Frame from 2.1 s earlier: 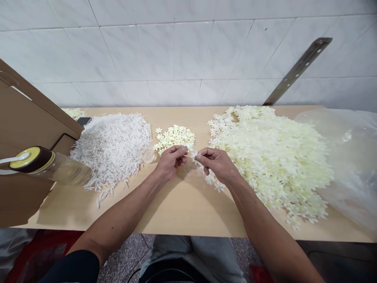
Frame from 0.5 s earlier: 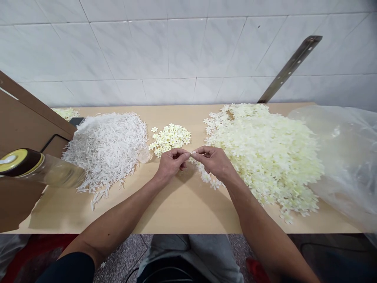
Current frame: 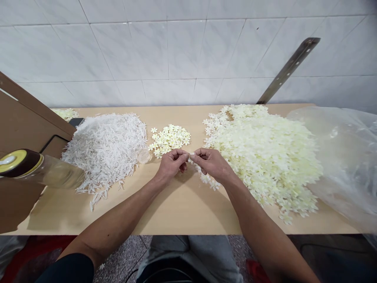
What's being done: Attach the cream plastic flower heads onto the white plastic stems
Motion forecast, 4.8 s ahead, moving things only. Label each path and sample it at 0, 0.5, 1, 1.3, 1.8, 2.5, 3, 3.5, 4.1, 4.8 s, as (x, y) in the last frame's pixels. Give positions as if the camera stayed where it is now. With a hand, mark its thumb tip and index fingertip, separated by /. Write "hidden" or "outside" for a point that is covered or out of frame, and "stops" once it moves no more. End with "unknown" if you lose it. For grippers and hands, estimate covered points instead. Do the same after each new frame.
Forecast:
left hand: (190, 154)/(188, 157) (190, 153)/(189, 158) (190, 153)/(187, 157) (191, 154)/(191, 156) (190, 155)/(189, 154) (189, 157)/(189, 154) (186, 150)/(188, 155) (188, 152)/(184, 158) (185, 149)/(181, 155) (186, 150)/(183, 156)
right hand: (190, 156)/(195, 162) (189, 156)/(195, 164) (192, 157)/(196, 161) (190, 157)/(195, 160) (193, 155)/(193, 159) (197, 147)/(199, 154) (195, 149)/(199, 160) (190, 154)/(195, 162) (200, 155)/(205, 164) (213, 155)/(215, 162)

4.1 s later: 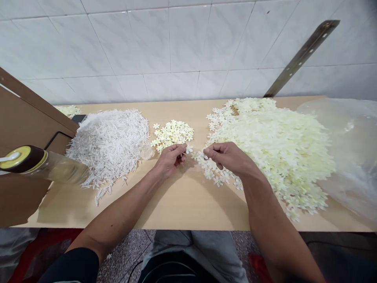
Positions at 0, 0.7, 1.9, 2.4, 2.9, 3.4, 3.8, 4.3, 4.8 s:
small cream plastic flower head: (189, 149) (191, 151) (183, 156) (183, 147) (198, 159) (198, 157) (186, 157) (185, 155) (184, 153)
left hand: (188, 144)/(184, 151) (189, 146)/(186, 152) (187, 143)/(189, 149) (185, 147)/(186, 142) (198, 155)/(194, 145) (197, 155)/(194, 145) (191, 147)/(190, 146) (187, 144)/(187, 147) (187, 145)/(186, 148)
right hand: (205, 150)/(210, 160) (217, 151)/(220, 158) unknown

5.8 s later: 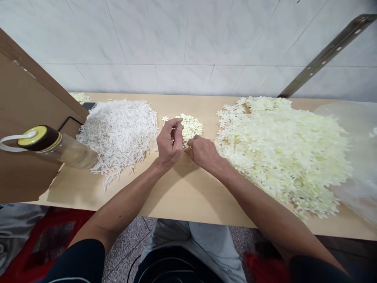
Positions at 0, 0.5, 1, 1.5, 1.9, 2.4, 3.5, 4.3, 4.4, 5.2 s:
small cream plastic flower head: (187, 146) (201, 140) (203, 143) (205, 143) (205, 143) (195, 136) (199, 134) (197, 133) (196, 132) (199, 136)
left hand: (182, 127)/(183, 120) (201, 137)/(201, 147) (203, 141)/(200, 150) (203, 139)/(198, 151) (204, 138)/(202, 148) (193, 129)/(192, 138) (195, 130)/(193, 142) (194, 130)/(192, 139) (193, 128)/(193, 138) (195, 134)/(192, 141)
right hand: (188, 149)/(191, 149) (207, 141)/(204, 137) (206, 147)/(204, 138) (206, 146)/(201, 136) (207, 144)/(202, 143) (198, 139)/(192, 130) (198, 136)/(191, 131) (198, 133)/(195, 136) (198, 132)/(195, 136) (201, 137)/(205, 145)

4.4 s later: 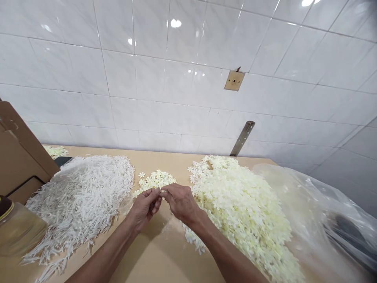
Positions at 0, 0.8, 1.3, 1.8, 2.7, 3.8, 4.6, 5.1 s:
small cream plastic flower head: (163, 192) (165, 195) (163, 194) (164, 194) (163, 192) (161, 191) (169, 177) (179, 174)
left hand: (160, 188)/(160, 197) (162, 193)/(160, 200) (161, 191)/(160, 194) (162, 192)/(160, 195) (161, 193)/(159, 197) (159, 189)/(160, 195) (163, 197)/(165, 191) (168, 207)/(172, 203)
right hand: (164, 192)/(162, 196) (166, 196)/(171, 204) (164, 194)/(167, 199) (163, 197)/(164, 189) (163, 195)/(163, 193) (164, 192)/(158, 193) (169, 180)/(166, 174) (179, 171)/(178, 173)

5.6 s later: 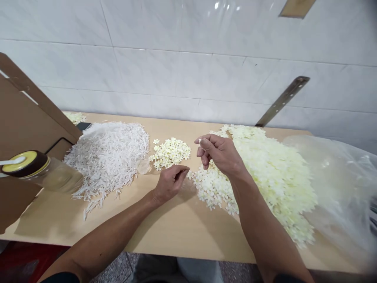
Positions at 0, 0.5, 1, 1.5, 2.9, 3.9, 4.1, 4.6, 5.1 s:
small cream plastic flower head: (200, 141) (217, 133) (222, 136) (227, 139) hidden hidden (255, 134) (266, 131) (208, 157)
left hand: (186, 173)/(189, 170) (183, 170)/(186, 166) (183, 170)/(185, 166) (183, 170)/(185, 166) (203, 187)/(198, 179) (201, 177)/(201, 177) (181, 189)/(182, 187) (175, 203)/(177, 201) (201, 157)/(205, 162)
right hand: (201, 140)/(196, 145) (212, 135)/(209, 130) (228, 128)/(218, 136) (218, 137)/(216, 138) (260, 125)/(244, 133) (250, 128)/(236, 140) (245, 130)/(238, 132) (253, 129)/(249, 129) (210, 159)/(205, 141)

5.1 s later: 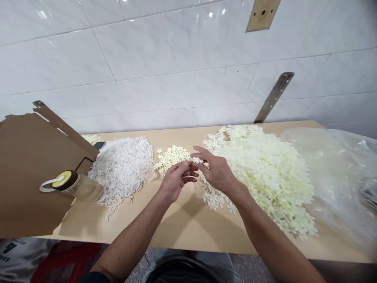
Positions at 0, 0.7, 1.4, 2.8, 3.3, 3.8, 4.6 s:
small cream plastic flower head: (197, 160) (176, 180) (177, 184) (166, 199) (162, 195) (166, 197) (168, 199)
left hand: (189, 161)/(195, 165) (174, 179)/(177, 184) (171, 194)/(173, 188) (167, 200)/(165, 204) (163, 197)/(163, 200) (165, 199)/(166, 201) (167, 200)/(167, 201)
right hand: (198, 162)/(193, 148) (178, 181)/(174, 179) (180, 184)/(180, 182) unknown

